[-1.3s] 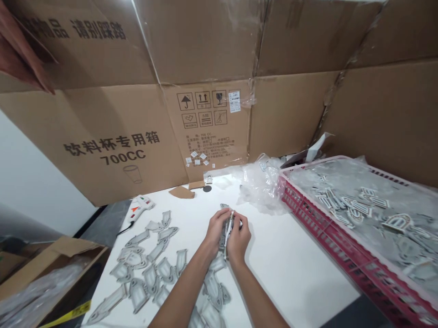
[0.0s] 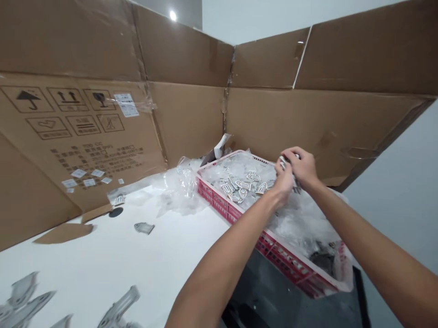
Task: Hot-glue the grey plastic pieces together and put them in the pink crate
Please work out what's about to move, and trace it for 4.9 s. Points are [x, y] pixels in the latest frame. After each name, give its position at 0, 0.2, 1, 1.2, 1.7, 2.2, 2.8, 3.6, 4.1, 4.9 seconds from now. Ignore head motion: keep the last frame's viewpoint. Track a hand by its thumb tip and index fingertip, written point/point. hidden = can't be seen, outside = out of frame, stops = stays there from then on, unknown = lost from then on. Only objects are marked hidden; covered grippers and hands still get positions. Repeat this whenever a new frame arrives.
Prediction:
bunch of grey plastic pieces: [290, 173] [292, 197] hidden hidden hidden hidden hidden hidden hidden hidden
grey plastic piece: [144, 228] [144, 228] [145, 250] [129, 260] [144, 301] [149, 294] [174, 265] hidden hidden hidden
grey plastic piece: hidden hidden hidden [166, 209] [178, 259] outside hidden hidden hidden hidden
grey plastic piece: hidden hidden hidden hidden hidden hidden hidden [126, 313] [126, 313] outside
right hand: [284, 155]/[282, 157] [295, 168]/[295, 171] [157, 225]/[155, 220] [164, 217]/[163, 216] [182, 248]/[185, 245] outside/[176, 320] [171, 273]/[170, 261] [217, 230]/[201, 227] [252, 146]/[244, 150] outside

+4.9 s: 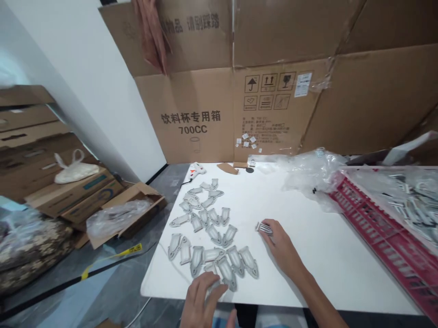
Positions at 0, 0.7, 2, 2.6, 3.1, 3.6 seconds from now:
bunch of grey plastic pieces: [229, 262] [244, 253] [251, 217] [246, 219] [249, 216] [247, 210]
right hand: [261, 231]/[261, 228] [253, 257]/[251, 245] [255, 215]/[262, 209] [263, 201]/[263, 200] [278, 198]/[266, 193] unknown

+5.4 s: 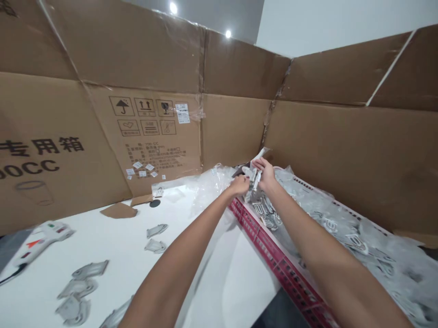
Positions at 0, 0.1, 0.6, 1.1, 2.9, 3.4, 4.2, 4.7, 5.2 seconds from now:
bunch of grey plastic pieces: [253, 177] [250, 187] hidden hidden hidden hidden hidden hidden hidden
bunch of grey plastic pieces: hidden hidden hidden outside [101, 279] [195, 226] [276, 206] hidden hidden
right hand: [260, 159]/[256, 162] [257, 162]/[255, 165] [192, 206]/[193, 208] outside [127, 298]/[137, 292] [214, 216]/[195, 216] [306, 172]/[303, 173] [137, 251]/[149, 251] outside

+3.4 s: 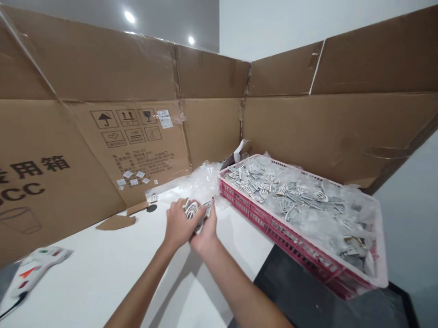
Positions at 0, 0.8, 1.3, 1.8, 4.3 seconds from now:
bunch of grey plastic pieces: [196, 213] [260, 182] hidden hidden hidden
bunch of grey plastic pieces: outside outside outside outside [324, 177]
left hand: [204, 207]/[195, 209] [253, 160]/[251, 158] outside outside [316, 171]/[316, 171]
right hand: [211, 200]/[195, 203] [279, 152]/[277, 153] [155, 229]/[163, 231] outside [321, 166]/[318, 173]

